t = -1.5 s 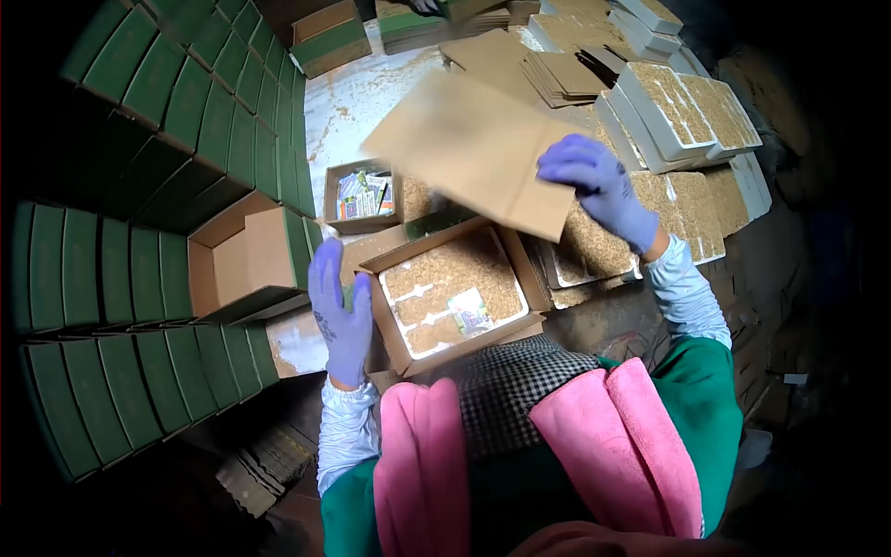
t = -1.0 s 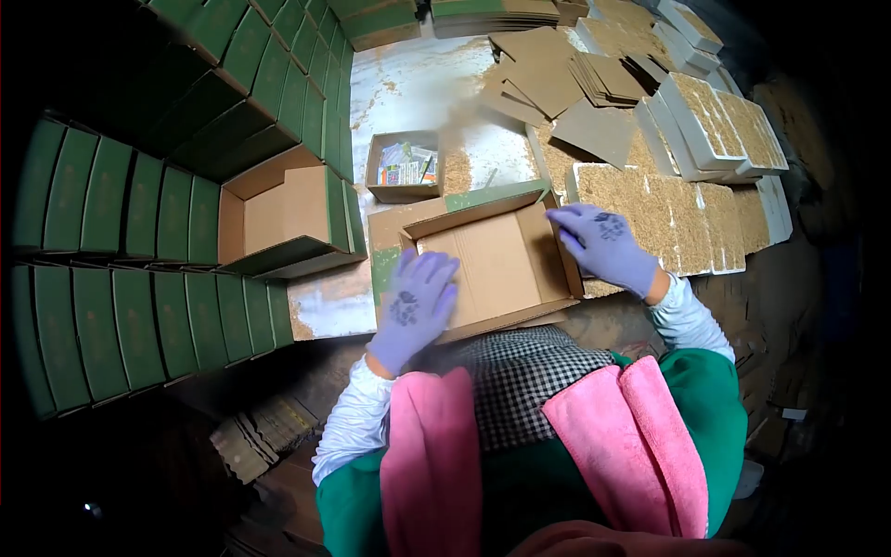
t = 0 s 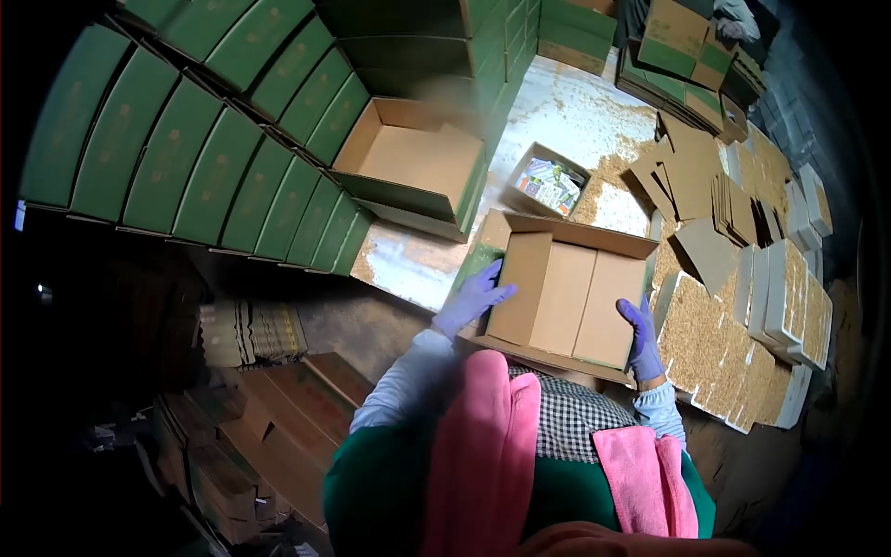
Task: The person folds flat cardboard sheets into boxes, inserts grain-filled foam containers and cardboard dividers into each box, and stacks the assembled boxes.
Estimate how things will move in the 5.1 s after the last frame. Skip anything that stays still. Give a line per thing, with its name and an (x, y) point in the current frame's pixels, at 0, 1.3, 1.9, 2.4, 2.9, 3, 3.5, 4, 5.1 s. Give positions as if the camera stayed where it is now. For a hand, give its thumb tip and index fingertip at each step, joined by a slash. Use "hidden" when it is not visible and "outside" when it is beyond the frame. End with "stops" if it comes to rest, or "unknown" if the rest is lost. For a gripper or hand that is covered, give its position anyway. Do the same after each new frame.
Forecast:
green and brown cardboard box: (565, 297) (404, 136) stops
green and brown cardboard box: (483, 251) (550, 296) (567, 308) (555, 297) (594, 321) (607, 310) (579, 315) (581, 295) (575, 315)
left hand: (506, 280)/(502, 262) (476, 338)/(468, 296) (494, 277)/(475, 249) (474, 342)/(473, 304) (543, 292)/(547, 254) (583, 305)/(589, 240) (575, 338)/(590, 319) (518, 271)/(522, 238) (540, 270)/(538, 232)
right hand: (624, 300)/(618, 280) (576, 365)/(625, 342) (640, 338)/(665, 321) (581, 372)/(613, 343) (680, 299)/(684, 268) (677, 282)/(697, 265) (674, 383)/(697, 361) (650, 344)/(655, 312) (722, 379)/(718, 365)

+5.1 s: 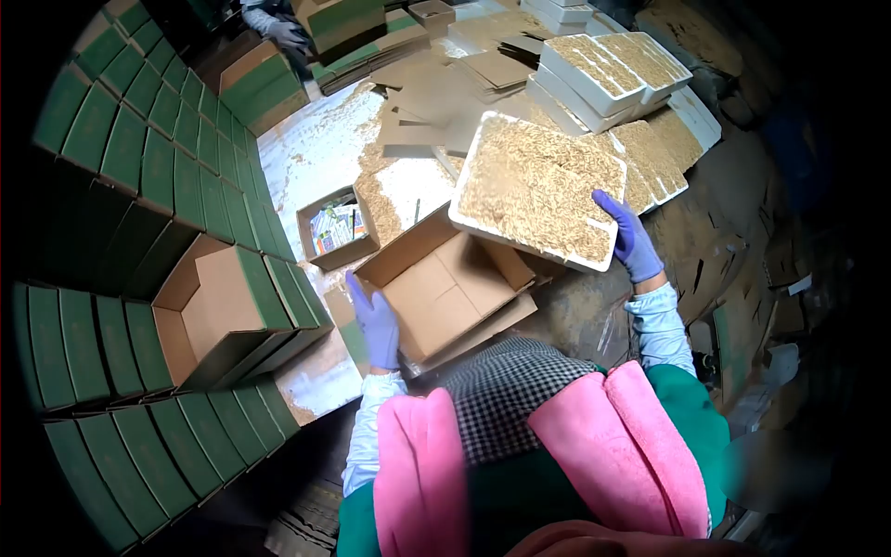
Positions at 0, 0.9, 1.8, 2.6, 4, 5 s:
green and brown cardboard box: (443, 290) (450, 275) stops
brown cardboard divider: (496, 127) (496, 127) (516, 130) (463, 126) (462, 140) (449, 273)
grain-filled foam container: (540, 189) (451, 276) (456, 280) (456, 280) (456, 280) hidden
small printed leaflet: hidden hidden (317, 233) (414, 258) (459, 271) hidden
left hand: (372, 300)/(344, 278) (340, 240)/(322, 243) (319, 231)/(317, 228) (431, 267)/(429, 257) (449, 270)/(451, 258) (437, 296)/(396, 291)
right hand: (596, 197)/(584, 190) (488, 230)/(484, 197) (541, 130)/(540, 126) (522, 167)/(518, 148) (534, 182)/(530, 162) (484, 272)/(467, 242)

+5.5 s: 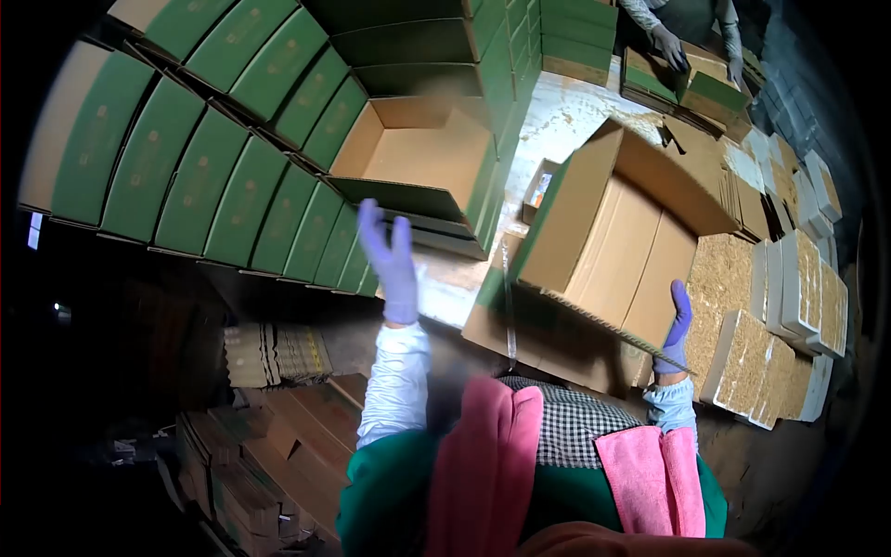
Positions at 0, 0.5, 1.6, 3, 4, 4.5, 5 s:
green and brown cardboard box: (620, 244) (438, 124) (403, 137) stops
green and brown cardboard box: (543, 331) (543, 331) (585, 315) (610, 331) (586, 310) (577, 306) (574, 308)
brown cardboard divider: (624, 258) (417, 133) hidden hidden hidden hidden hidden
grain-filled foam container: (738, 362) (738, 362) (738, 362) (738, 362) (738, 362) (733, 360) (710, 333)
clear plastic strip: (510, 304) (510, 304) (510, 304) (498, 337) hidden hidden hidden
left hand: (402, 220)/(371, 202) (375, 204)/(354, 187) (510, 345)/(494, 310) (469, 394)/(495, 396) (499, 276)/(505, 266) (539, 278)/(529, 247) (560, 270)/(550, 247)
right hand: (674, 282)/(655, 264) (513, 139)/(500, 139) (609, 389)/(647, 366) (650, 328)/(674, 300) (529, 343)/(535, 336) (739, 388)/(728, 409) (749, 365)/(749, 355)

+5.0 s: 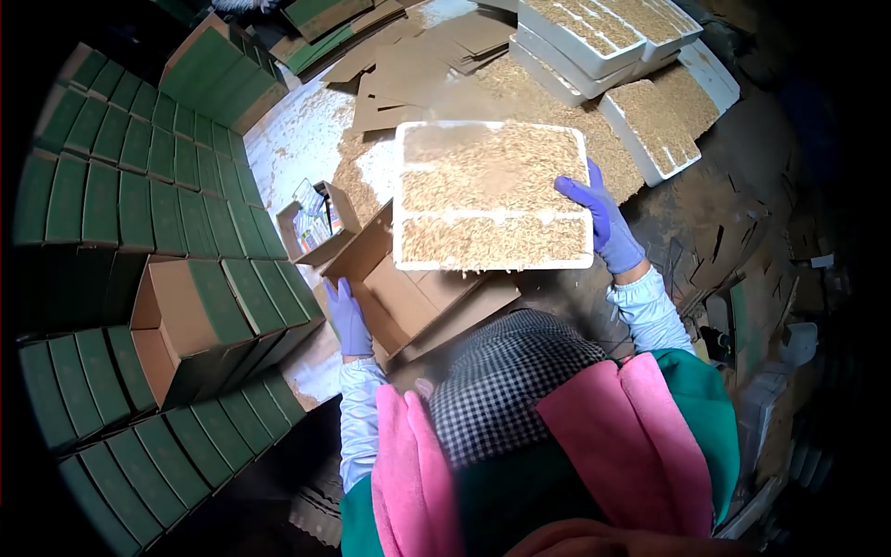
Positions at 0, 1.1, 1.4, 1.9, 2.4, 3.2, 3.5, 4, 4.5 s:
green and brown cardboard box: (397, 290) (421, 278) (421, 278) (421, 278) (415, 269) (374, 295) (187, 227) (133, 353) (140, 373)
brown cardboard divider: (390, 111) (390, 111) (391, 109) (356, 229) (420, 268) hidden hidden hidden hidden
grain-filled foam container: (493, 195) (417, 268) (417, 268) (417, 268) hidden hidden hidden hidden hidden
small printed leaflet: hidden (313, 212) (289, 170) (383, 282) hidden hidden hidden hidden hidden
left hand: (346, 287)/(328, 277) (305, 192)/(312, 203) (309, 188)/(302, 182) (293, 308)/(268, 288) (427, 307)/(401, 292) (352, 320)/(343, 303) (168, 409)/(167, 408) (180, 398)/(180, 399) (375, 359)/(349, 362)
right hand: (559, 178)/(564, 158) (376, 154)/(381, 148) (396, 102)/(405, 73) (411, 184)/(400, 192) (449, 243)/(446, 240) (409, 257)/(415, 216) (298, 210)/(295, 162) (161, 313)/(173, 287) (376, 287)/(366, 267)

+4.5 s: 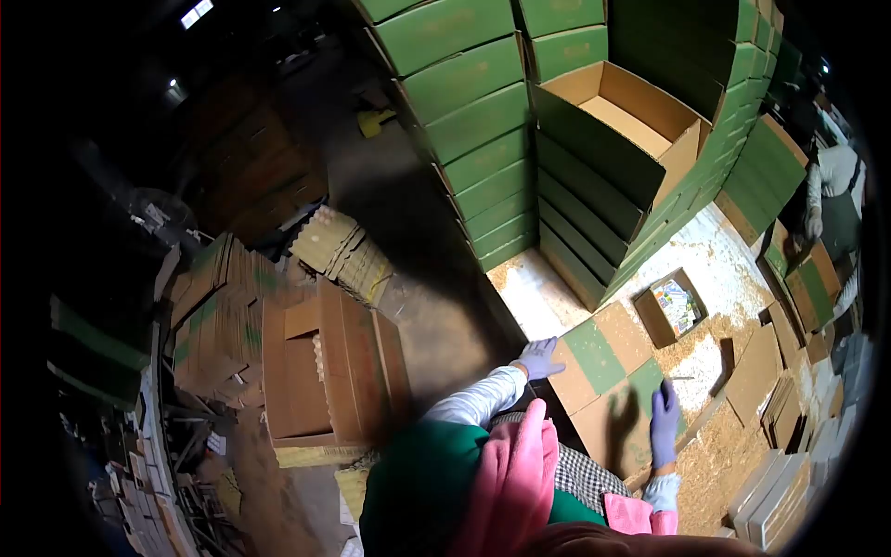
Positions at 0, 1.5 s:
left hand: (564, 368)/(554, 336) (549, 386)/(563, 350)
right hand: (658, 391)/(667, 377) (601, 426)/(614, 413)

